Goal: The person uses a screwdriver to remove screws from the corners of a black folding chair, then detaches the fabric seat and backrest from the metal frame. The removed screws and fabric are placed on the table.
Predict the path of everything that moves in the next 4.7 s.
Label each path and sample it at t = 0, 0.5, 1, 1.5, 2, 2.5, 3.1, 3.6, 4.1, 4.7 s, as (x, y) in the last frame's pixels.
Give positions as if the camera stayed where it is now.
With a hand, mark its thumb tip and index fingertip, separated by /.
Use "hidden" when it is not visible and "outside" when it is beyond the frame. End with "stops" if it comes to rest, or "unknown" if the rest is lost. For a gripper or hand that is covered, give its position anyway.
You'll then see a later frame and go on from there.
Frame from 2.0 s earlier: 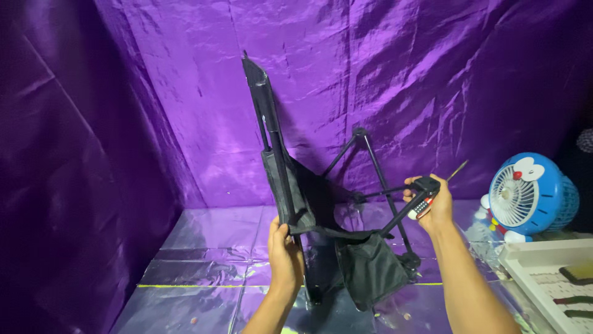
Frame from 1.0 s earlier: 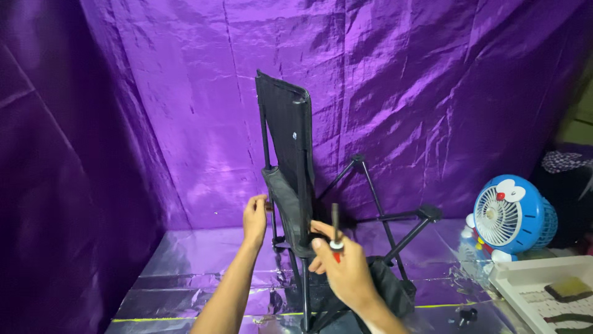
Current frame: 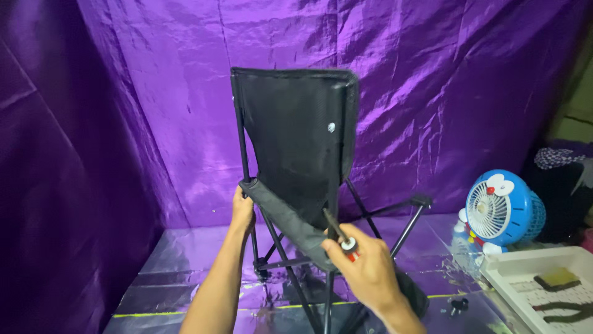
black folding chair: (306, 195) (307, 182) (316, 188) (311, 189) (307, 189) (316, 184) (300, 183) (303, 187) (303, 181) (303, 181)
flag-patterned screwdriver: (350, 250) (408, 216) (405, 195) (396, 194) (416, 190) (454, 165) (467, 133) (459, 144) (401, 189) (442, 188)
left hand: (258, 190)/(253, 180) (247, 205)/(232, 194) (263, 219)/(242, 208) (263, 222)/(242, 211) (263, 222)/(244, 211) (321, 185)/(317, 177) (384, 115)/(381, 141) (385, 130)/(387, 139) (376, 152)/(387, 155) (365, 176)/(369, 178)
right hand: (327, 244)/(332, 238) (387, 214)/(386, 206) (393, 192)/(393, 186) (384, 192)/(384, 187) (407, 181)/(408, 181) (444, 178)/(461, 152) (467, 136)/(477, 125) (462, 151)/(469, 139) (400, 213)/(407, 195) (443, 203)/(453, 180)

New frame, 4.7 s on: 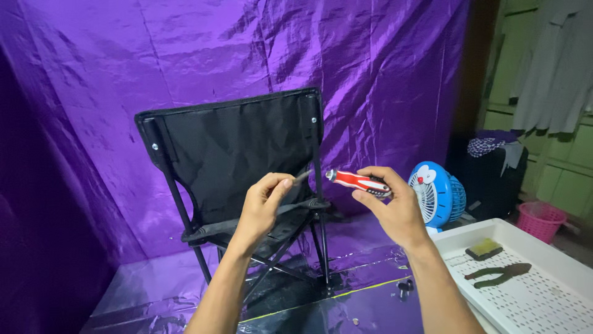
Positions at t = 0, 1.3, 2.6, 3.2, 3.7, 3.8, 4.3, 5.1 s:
flag-patterned screwdriver: (352, 181) (353, 198) (367, 191) (365, 145) (353, 131) (353, 131) (346, 126) (345, 126)
left hand: (290, 180)/(296, 181) (326, 193)/(325, 191) (330, 192)/(333, 191) (311, 147)/(300, 139) (311, 137)/(309, 150) (313, 133)/(308, 147) (313, 128)/(309, 146) (313, 128)/(310, 149)
right hand: (354, 194)/(360, 173) (365, 194)/(363, 195) (378, 190)/(382, 182) (371, 147)/(389, 141) (356, 133)/(372, 127) (355, 134)/(371, 128) (345, 131)/(358, 120) (344, 133)/(356, 121)

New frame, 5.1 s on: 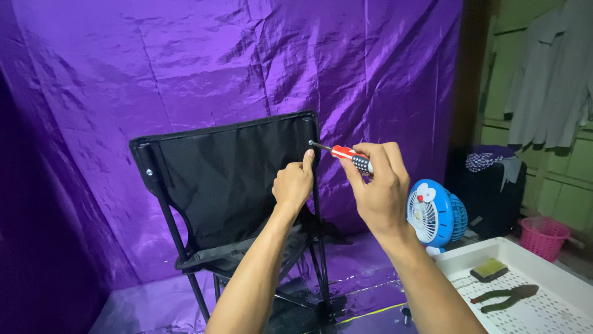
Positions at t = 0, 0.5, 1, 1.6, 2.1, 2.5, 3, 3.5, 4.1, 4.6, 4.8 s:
black folding chair: (239, 218) (239, 219) (240, 217) (238, 212) (235, 209) (230, 206) (231, 206) (227, 202) (228, 203) (232, 201) (237, 205)
flag-patterned screwdriver: (344, 153) (339, 152) (339, 152) (345, 149) (346, 153) (347, 154) (346, 154) (349, 154) (355, 156) (362, 160) (386, 155)
left hand: (310, 151)/(308, 171) (311, 151)/(308, 169) (311, 151)/(309, 168) (315, 158)/(307, 171) (311, 146)/(317, 136) (309, 145)/(314, 136) (311, 147)/(316, 138) (306, 147)/(314, 133) (309, 145)/(317, 135) (314, 145)/(317, 138) (314, 143)/(314, 140)
right hand: (343, 159)/(354, 148) (335, 159)/(354, 141) (340, 161)/(349, 142) (355, 148)/(366, 142) (353, 158)/(366, 143) (357, 163)/(361, 148) (353, 166)/(353, 148) (358, 164)/(361, 147) (367, 169)/(370, 148) (375, 178)/(375, 151) (391, 172)/(397, 153)

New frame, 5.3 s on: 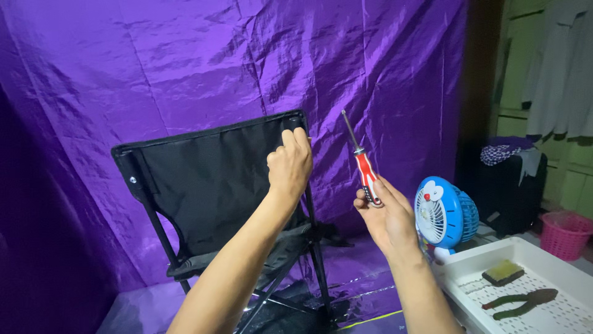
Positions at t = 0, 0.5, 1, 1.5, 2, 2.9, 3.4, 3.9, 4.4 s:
black folding chair: (222, 212) (222, 212) (222, 212) (222, 212) (222, 212) (222, 212) (222, 212) (233, 236) (233, 234)
flag-patterned screwdriver: (365, 169) (369, 160) (357, 160) (382, 202) (443, 267) (433, 283) (321, 181) (176, 180) (155, 164)
left hand: (303, 136)/(298, 148) (314, 136)/(297, 144) (302, 136)/(295, 154) (350, 192)/(357, 219) (402, 279)/(408, 299) (366, 306)/(373, 318) (225, 226)/(234, 227) (144, 186)/(123, 174) (160, 177)/(156, 167)
right hand: (379, 182)/(367, 174) (383, 174)/(366, 167) (368, 171)/(350, 165) (361, 202)/(357, 207) (426, 272)/(433, 278) (418, 284)/(427, 286) (322, 197)/(329, 175) (176, 173)/(194, 146) (157, 166)/(174, 138)

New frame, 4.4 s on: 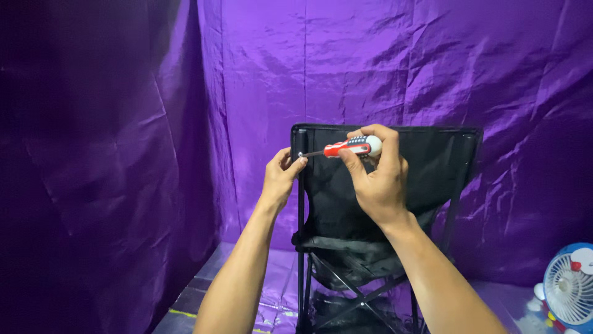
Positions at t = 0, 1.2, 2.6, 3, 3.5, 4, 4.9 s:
black folding chair: (361, 227) (390, 215) (368, 229) (374, 237) (379, 247) (366, 249) (368, 246)
flag-patterned screwdriver: (341, 149) (301, 163) (435, 249) (436, 251) (449, 195) (401, 181) (402, 187)
left hand: (304, 160)/(301, 150) (302, 162)/(302, 149) (309, 171)/(301, 164) (323, 182)/(312, 172) (328, 193)/(307, 169) (331, 183)/(325, 175) (329, 182)/(321, 175)
right hand: (342, 151)/(363, 132) (283, 167)/(295, 150) (432, 202)/(435, 198) (436, 203)/(440, 198) (559, 163)/(542, 158) (484, 152)/(471, 147) (486, 172)/(481, 161)

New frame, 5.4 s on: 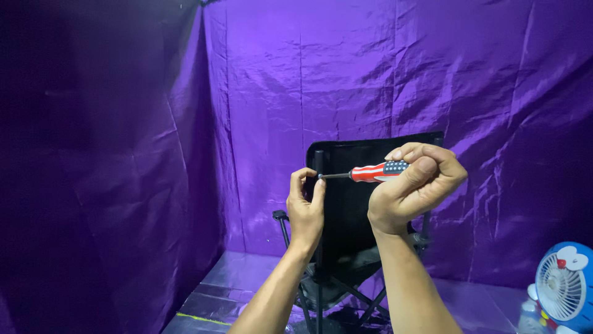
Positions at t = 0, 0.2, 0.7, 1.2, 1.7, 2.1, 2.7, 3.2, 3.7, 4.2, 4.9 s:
black folding chair: (352, 232) (351, 231) (356, 238) (355, 243) (356, 240) (359, 241) (362, 239) (363, 238) (363, 234) (383, 218) (387, 218)
flag-patterned screwdriver: (369, 173) (365, 176) (360, 195) (354, 196) (360, 194) (364, 194) (370, 192) (377, 191) (402, 205) hidden hidden
left hand: (321, 180)/(315, 175) (321, 181)/(314, 174) (319, 180)/(311, 174) (319, 181)/(312, 174) (320, 182)/(312, 175) (319, 184)/(312, 176) (318, 186)/(315, 177) (320, 186)/(317, 178) (321, 190)/(306, 169) stops
right hand: (426, 156)/(425, 150) (415, 161)/(415, 155) (367, 197)/(383, 182) (360, 204)/(371, 194) (373, 192)/(381, 181) (379, 193)/(393, 182) (388, 189)/(394, 181) (398, 189)/(404, 182) (417, 176)/(414, 166) (320, 175)/(330, 184) (318, 177)/(328, 183)

